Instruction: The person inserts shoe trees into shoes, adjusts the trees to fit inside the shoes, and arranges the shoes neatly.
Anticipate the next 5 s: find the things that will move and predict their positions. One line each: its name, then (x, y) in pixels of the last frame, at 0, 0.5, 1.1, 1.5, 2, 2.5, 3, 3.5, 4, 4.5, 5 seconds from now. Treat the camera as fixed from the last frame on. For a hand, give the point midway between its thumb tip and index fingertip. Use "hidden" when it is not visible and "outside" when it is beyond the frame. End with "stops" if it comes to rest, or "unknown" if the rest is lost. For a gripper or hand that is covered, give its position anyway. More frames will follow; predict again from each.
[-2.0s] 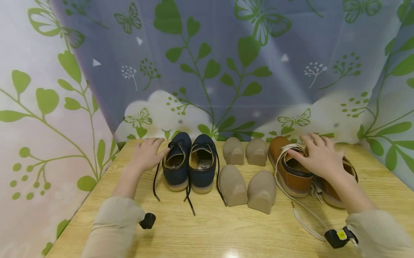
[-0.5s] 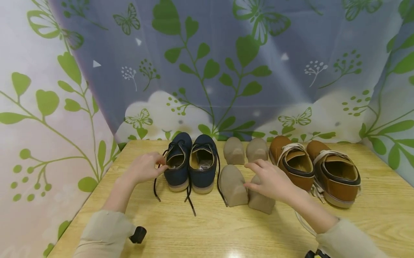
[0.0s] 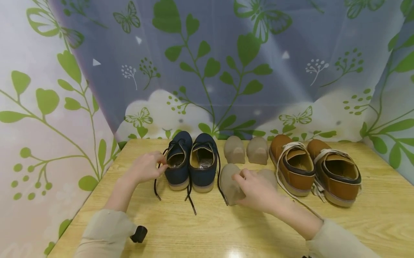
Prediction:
beige shoe tree: (231, 183) (230, 183) (230, 183) (230, 182) (230, 180) (230, 179) (229, 179) (227, 176) (227, 175) stops
right hand: (234, 188) (234, 193) (234, 192) (234, 186) (234, 186) (234, 188) (235, 185) (233, 184) (231, 180) (231, 176) (231, 173)

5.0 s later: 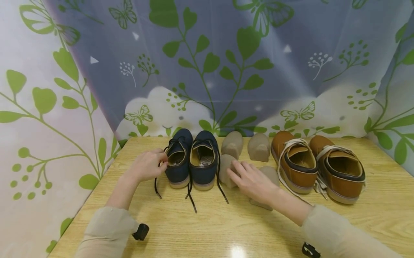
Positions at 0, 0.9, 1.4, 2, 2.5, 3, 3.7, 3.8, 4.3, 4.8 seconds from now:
beige shoe tree: (227, 171) (227, 170) (227, 170) (227, 169) (233, 167) (238, 157) (217, 141) (212, 139) (192, 138) (183, 139)
right hand: (232, 171) (230, 171) (229, 176) (232, 174) (238, 167) (242, 157) (221, 139) (216, 137) (195, 135) (183, 137)

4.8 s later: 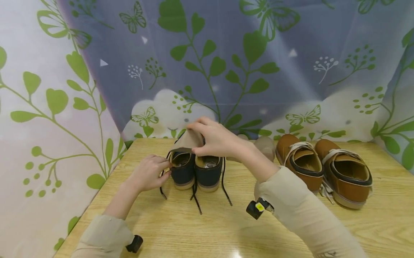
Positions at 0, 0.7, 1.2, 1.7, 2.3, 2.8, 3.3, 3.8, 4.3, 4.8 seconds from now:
beige shoe tree: (189, 140) (181, 148) (180, 150) (179, 149) (178, 150) (178, 152) (179, 152) (178, 153) stops
right hand: (189, 138) (181, 143) (180, 145) (179, 145) (178, 145) (177, 147) (179, 150) (179, 151) stops

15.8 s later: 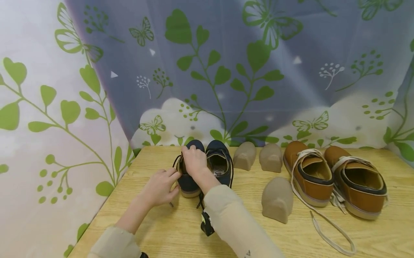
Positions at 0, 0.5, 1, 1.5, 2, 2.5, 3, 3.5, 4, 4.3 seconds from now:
left hand: (181, 180) (181, 179) (181, 178) (187, 173) (196, 172) (205, 173) stops
right hand: (187, 153) (188, 152) (190, 154) (191, 151) (202, 140) (223, 135) (239, 143) (238, 150) (242, 153) (242, 155)

